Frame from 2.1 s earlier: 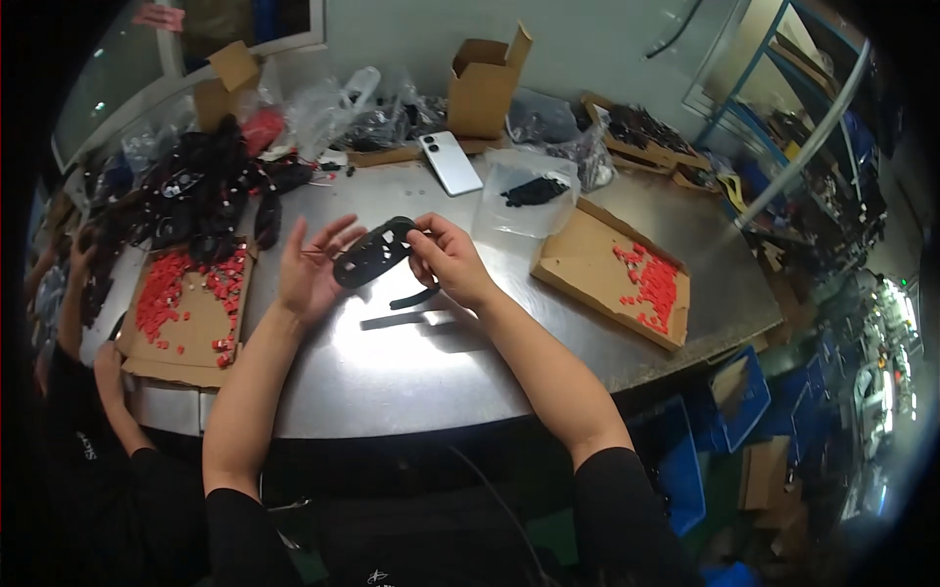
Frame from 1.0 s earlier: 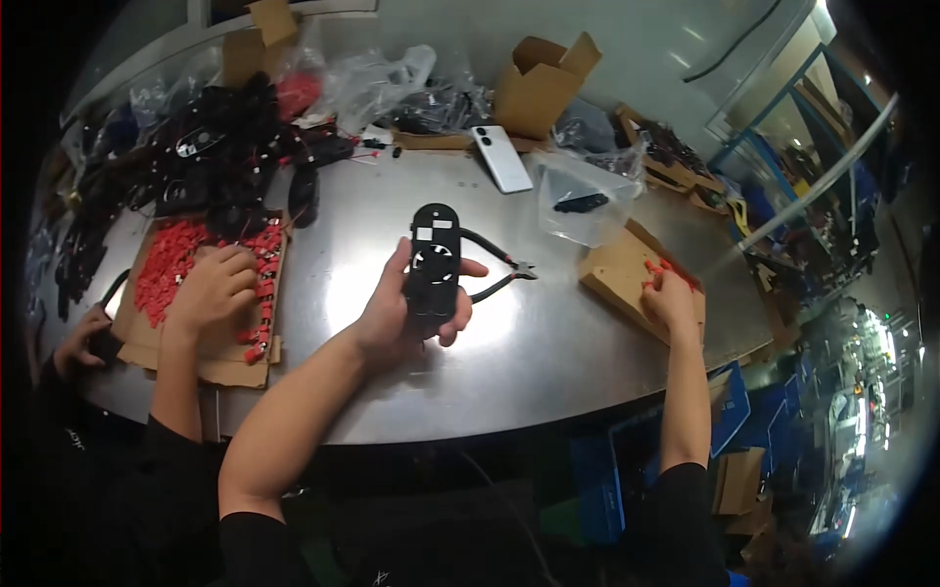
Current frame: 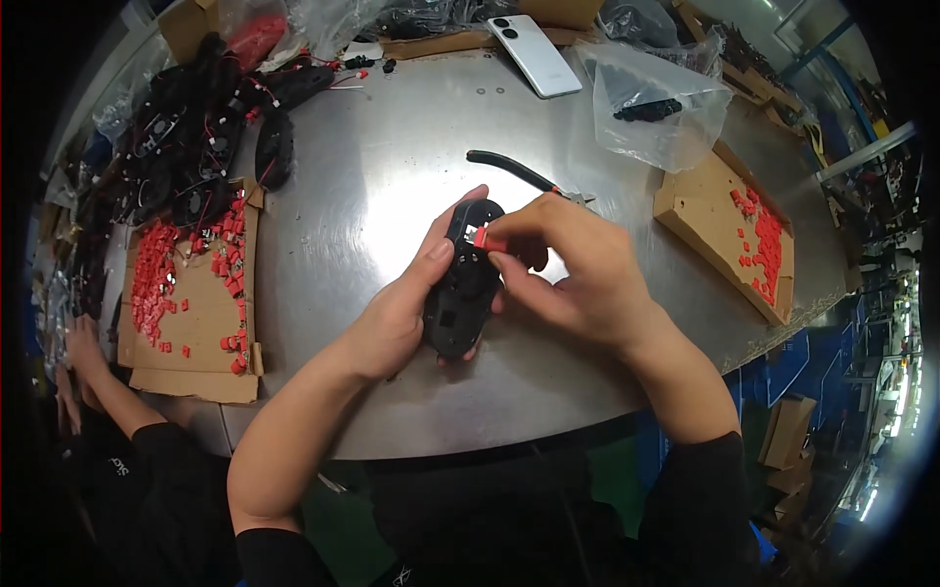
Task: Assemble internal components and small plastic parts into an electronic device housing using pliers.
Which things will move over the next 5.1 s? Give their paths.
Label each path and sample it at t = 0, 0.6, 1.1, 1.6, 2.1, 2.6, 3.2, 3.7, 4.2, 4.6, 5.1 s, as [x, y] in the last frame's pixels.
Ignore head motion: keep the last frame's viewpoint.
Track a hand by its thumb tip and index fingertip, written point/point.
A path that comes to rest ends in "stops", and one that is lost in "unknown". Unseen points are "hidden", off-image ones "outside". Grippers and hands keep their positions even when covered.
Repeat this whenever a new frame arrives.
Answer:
black oval device housing: [463, 282] [464, 291] [454, 288] [452, 289] [440, 274] [452, 267] [444, 268] [452, 302] [454, 312] [450, 322] [467, 333]
small red plastic part: [480, 238] [478, 249] [472, 252] [470, 259] [470, 256] [481, 257] [463, 272] [451, 315] [452, 320] [460, 331] [462, 346]
left hand: [447, 232]/[479, 199] [463, 256]/[492, 217] [444, 239]/[472, 248] [449, 249]/[470, 243] [448, 250]/[457, 235] [459, 272]/[451, 217] [455, 295]/[443, 259] [446, 327]/[438, 305] [444, 340]/[462, 264] [449, 348]/[469, 270] [469, 361]/[455, 313]
right hand: [504, 253]/[501, 227] [493, 268]/[489, 247] [480, 267]/[483, 246] [478, 272]/[481, 252] [476, 276]/[479, 242] [473, 277]/[470, 262] [486, 289]/[474, 270] [478, 316]/[475, 250] [491, 334]/[476, 279] [497, 347]/[482, 321] [497, 354]/[481, 333]

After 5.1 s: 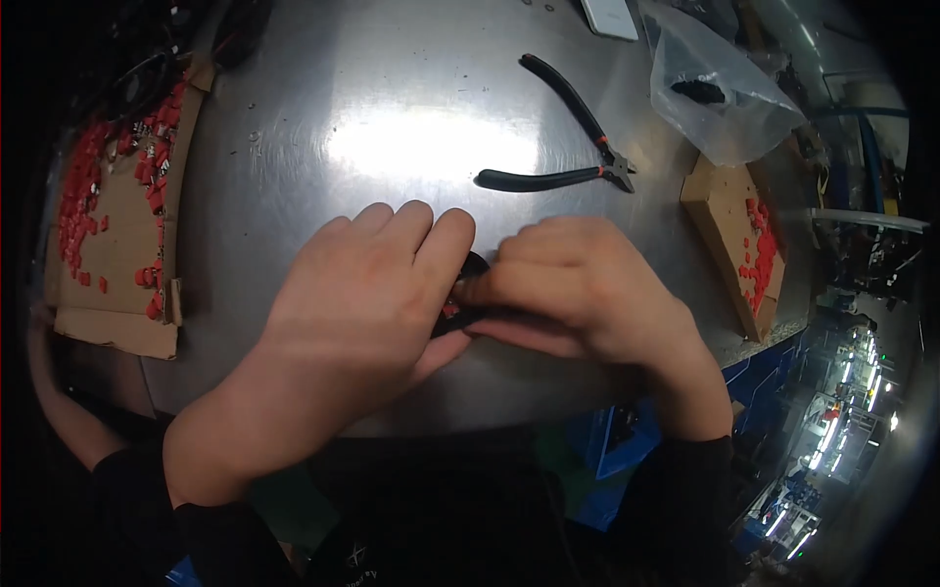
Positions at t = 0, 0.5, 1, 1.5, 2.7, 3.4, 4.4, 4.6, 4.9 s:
black oval device housing: [458, 293] [480, 304] [480, 295] [468, 283] [472, 254] [480, 269] [473, 288] [477, 293] [474, 298]
small red plastic part: [449, 310] [471, 314] [472, 311] [466, 297] [622, 240] [592, 278] [496, 279] [500, 290] [498, 298]
left hand: [452, 327]/[451, 266] [465, 340]/[467, 237] [463, 332]/[460, 225] [487, 321]/[493, 202] [479, 293]/[480, 217] [481, 301]/[480, 226] [479, 321]/[471, 248] [470, 323]/[482, 248] [465, 332]/[489, 246]
right hand: [491, 325]/[479, 298] [542, 340]/[508, 295] [537, 343]/[507, 298] [564, 263]/[557, 242] [631, 255]/[642, 240] [600, 287]/[630, 272] [522, 295]/[523, 267] [527, 296]/[528, 271] [523, 315]/[521, 286]

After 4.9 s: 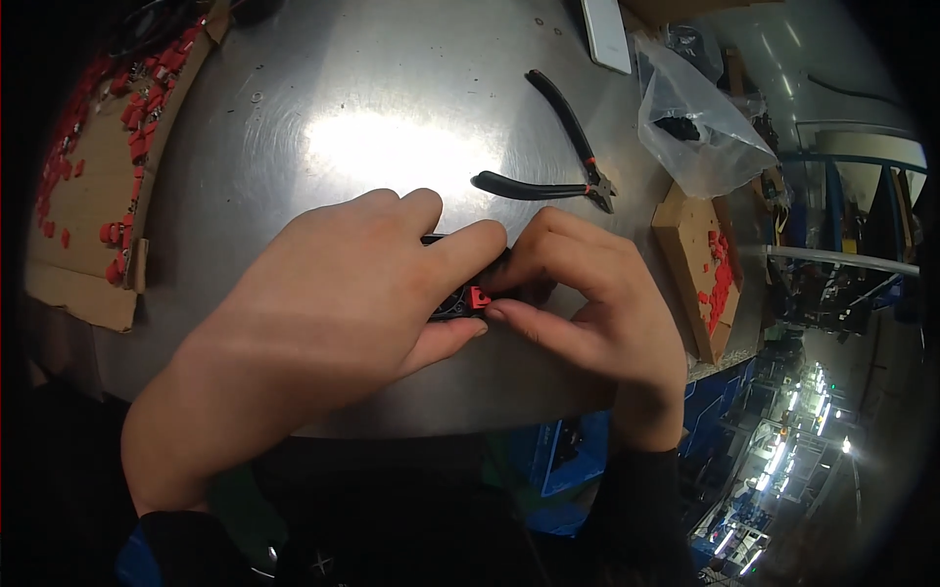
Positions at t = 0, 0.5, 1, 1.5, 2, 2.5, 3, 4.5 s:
black oval device housing: [455, 296] [452, 295] [465, 284] [468, 284] [484, 286] [478, 292] [482, 306] [499, 294]
black-handled cutting pliers: [561, 158] [561, 158] [552, 163] [714, 245] [615, 279] [612, 302] [688, 356] [646, 346]
left hand: [443, 330]/[475, 246] [442, 331]/[478, 241] [446, 325]/[471, 240] [446, 321]/[477, 235] [452, 316]/[459, 253] [446, 314]/[441, 280] [441, 309]/[435, 275] [462, 321]/[492, 258]
right hand: [502, 317]/[503, 287] [505, 319]/[490, 301] [520, 203]/[554, 102] [835, 302]/[773, 133] [780, 442]/[664, 145] [760, 456]/[563, 212] [759, 441]/[572, 418] [731, 506]/[674, 253]

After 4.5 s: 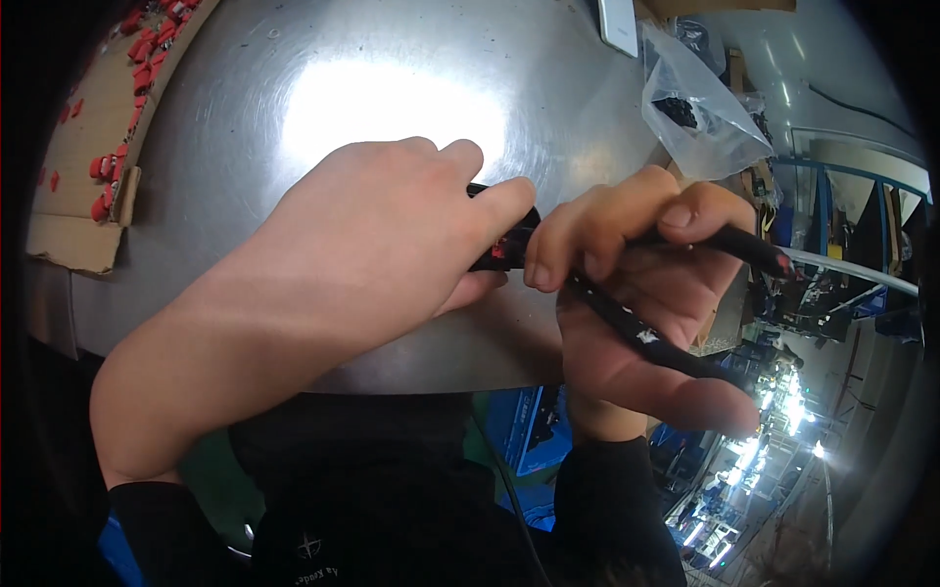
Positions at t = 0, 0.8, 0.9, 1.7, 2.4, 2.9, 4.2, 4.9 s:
black oval device housing: [502, 244] [517, 246] [518, 248] [518, 236] [530, 263] [485, 256] hidden hidden
black-handled cutting pliers: [654, 293] [649, 299] [645, 302] [637, 305] [661, 369] [678, 274] [617, 259] [599, 283]
left hand: [463, 270]/[498, 207] [473, 282]/[518, 201] [473, 285]/[526, 203] [456, 284]/[514, 199] [478, 282]/[526, 220] [460, 287]/[498, 227] [519, 296]/[534, 237] [415, 241]/[414, 182]
right hand: [743, 456]/[687, 195] [730, 487]/[749, 244] [721, 483]/[740, 245] [736, 469]/[728, 245] [658, 469]/[582, 345] [761, 426]/[700, 183] [636, 258]/[450, 233] [701, 215]/[463, 262]

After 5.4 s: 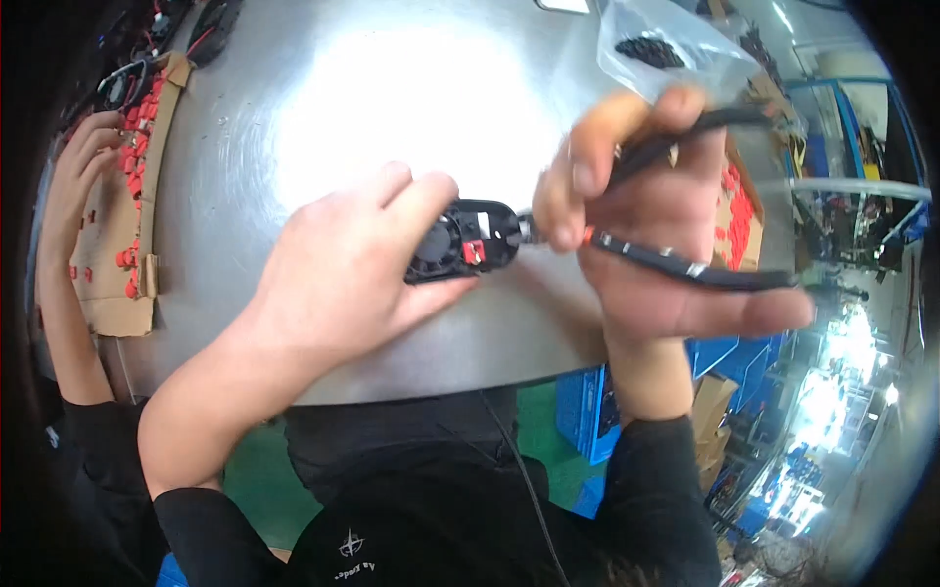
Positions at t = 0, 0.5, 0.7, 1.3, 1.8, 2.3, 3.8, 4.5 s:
black oval device housing: [457, 242] [480, 245] [481, 244] [526, 246] [488, 243] [489, 248] [472, 274] [484, 273]
small red plastic part: [473, 252] [490, 250] [490, 249] [494, 250] [497, 250] [499, 251] [496, 265] [498, 262]
black-handled cutting pliers: [646, 217] [592, 251] [600, 315] [600, 225] [651, 207] [601, 245] [640, 228] [628, 277]
left hand: [458, 277]/[441, 208] [463, 290]/[450, 212] [465, 295]/[448, 221] [465, 293]/[464, 239] [478, 286]/[451, 220] [469, 301]/[454, 221] [442, 309]/[463, 256] [456, 317]/[474, 205]
right hand: [828, 354]/[688, 61] [771, 422]/[629, 134] [655, 505]/[642, 253] [796, 374]/[587, 134] [831, 304]/[685, 94] [780, 412]/[585, 152] [829, 385]/[609, 123] [782, 428]/[658, 159]

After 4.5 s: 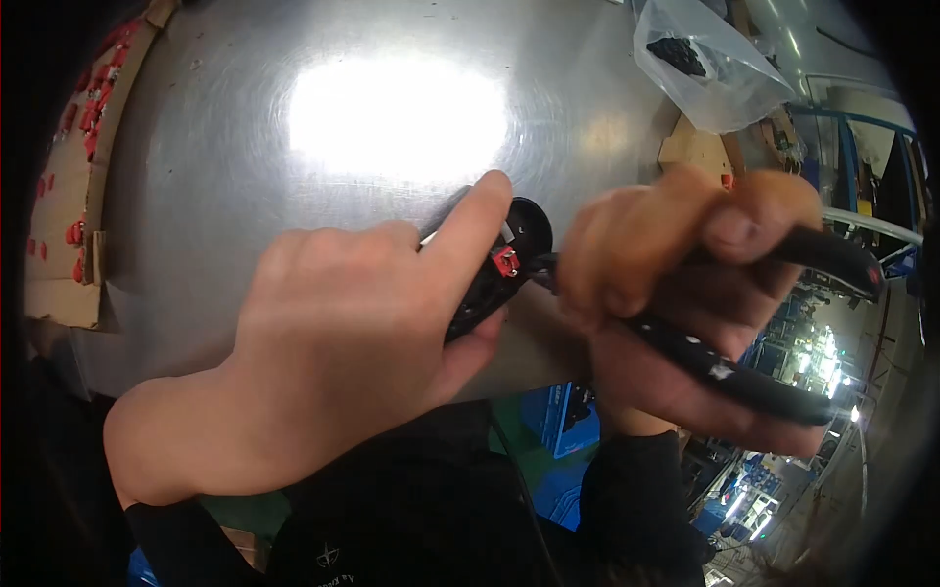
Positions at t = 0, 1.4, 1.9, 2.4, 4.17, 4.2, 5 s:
black oval device housing: [489, 273] [503, 274] [498, 313] [503, 273] hidden hidden outside
black-handled cutting pliers: [690, 316] [667, 343] [687, 316] [676, 265] [684, 323] [686, 331] [525, 96]
left hand: [449, 320]/[486, 192] [457, 337]/[491, 194] [477, 351]/[497, 261] [491, 329]/[505, 207] [544, 325]/[563, 234] [533, 316]/[548, 225] [196, 31]/outside
right hand: [807, 479]/[757, 192] [739, 521]/[704, 225] [795, 486]/[678, 235] [799, 467]/[672, 169] [834, 374]/[455, 289] [844, 334]/[445, 304] [487, 129]/[523, 50]

